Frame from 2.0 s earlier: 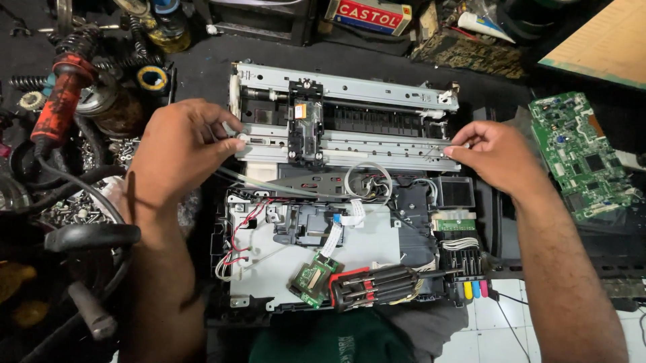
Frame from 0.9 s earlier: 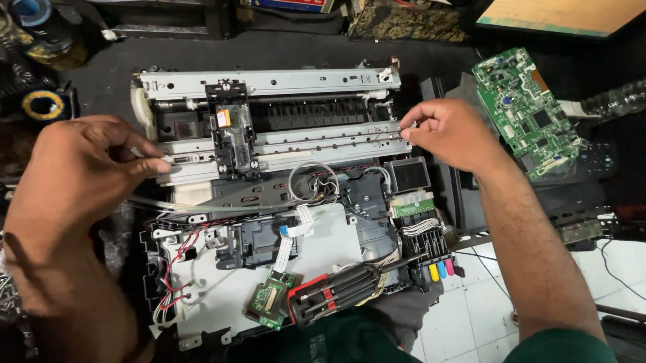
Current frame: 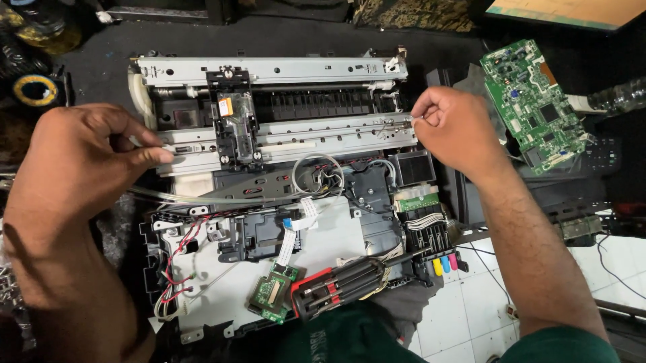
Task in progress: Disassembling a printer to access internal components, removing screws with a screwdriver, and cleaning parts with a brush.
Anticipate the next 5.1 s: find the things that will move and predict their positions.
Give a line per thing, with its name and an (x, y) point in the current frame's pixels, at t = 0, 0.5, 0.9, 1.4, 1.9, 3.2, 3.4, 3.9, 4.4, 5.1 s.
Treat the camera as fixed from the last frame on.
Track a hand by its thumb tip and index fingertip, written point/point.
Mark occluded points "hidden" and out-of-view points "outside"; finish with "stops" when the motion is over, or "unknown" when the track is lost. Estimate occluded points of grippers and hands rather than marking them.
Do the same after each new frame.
left hand: (173, 156)/(153, 155) (173, 157)/(147, 166) (175, 157)/(157, 152) (112, 116)/(111, 102) (65, 254)/(56, 171) (64, 289)/(65, 249) (130, 321)/(75, 272) (137, 326)/(93, 277) (137, 353)/(128, 291) outside/(149, 296)
right hand: (417, 126)/(412, 123) (413, 122)/(415, 119) (418, 123)/(417, 112) (486, 178)/(487, 143) (497, 233)/(497, 205) (572, 253)/(586, 233) (492, 261)/(496, 234) (457, 262)/(455, 210) (497, 241)/(496, 248) (497, 246)/(498, 249)

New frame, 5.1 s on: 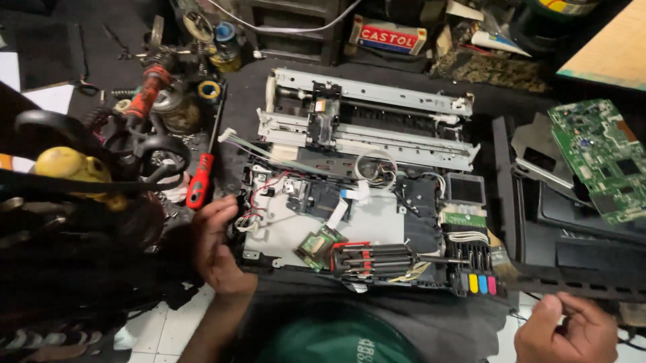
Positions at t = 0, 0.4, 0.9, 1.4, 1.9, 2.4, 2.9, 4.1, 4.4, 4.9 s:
small green circuit board with white ribbon cable: (319, 246) (319, 246) (319, 246) (319, 246) (319, 246) (319, 246) (319, 246) (342, 250) (419, 266) (441, 246)
left hand: (219, 246)/(237, 212) (220, 248)/(236, 216) (206, 247)/(216, 214) (201, 241)/(210, 221) (219, 245)/(231, 217) (208, 259)/(207, 219) (232, 240)/(239, 214) (329, 270)/(350, 226) (408, 299)/(425, 246) (457, 270)/(443, 211)
right hand: (552, 295)/(555, 303) (548, 307)/(554, 305) (553, 314)/(558, 314) (545, 284)/(552, 282) (524, 283)/(526, 269) (552, 301)/(553, 279) (511, 259)/(493, 258) (492, 273)/(476, 272) (437, 314)/(467, 278) (423, 262)/(447, 241)

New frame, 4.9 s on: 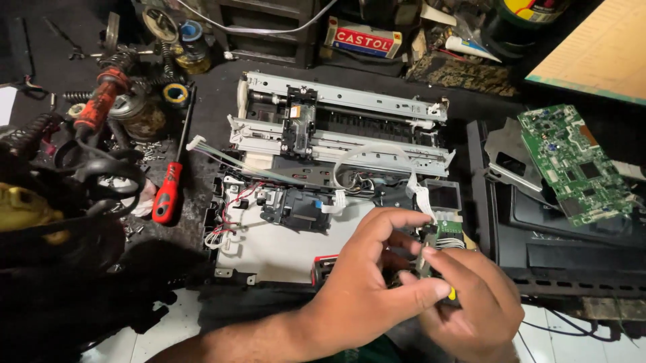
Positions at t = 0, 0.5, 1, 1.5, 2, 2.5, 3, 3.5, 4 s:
small green circuit board with white ribbon cable: (426, 258) (492, 242) (467, 165) (428, 90) (373, 88) (368, 92) (357, 92) (344, 114) (320, 116)
left hand: (444, 286)/(428, 223) (338, 218)/(341, 172) (358, 189)/(361, 179) (330, 135)/(333, 118) (307, 139)/(308, 117) (318, 146)/(313, 128) (318, 152)/(313, 139) (303, 157)/(297, 136) (212, 276)/(210, 253)
right hand: (408, 274)/(431, 252) (492, 241)/(505, 221) (473, 170)/(465, 155) (443, 94)/(440, 63) (383, 91)/(387, 22) (380, 90)/(370, 35) (369, 90)/(365, 25) (356, 108)/(347, 72) (326, 105)/(309, 85)

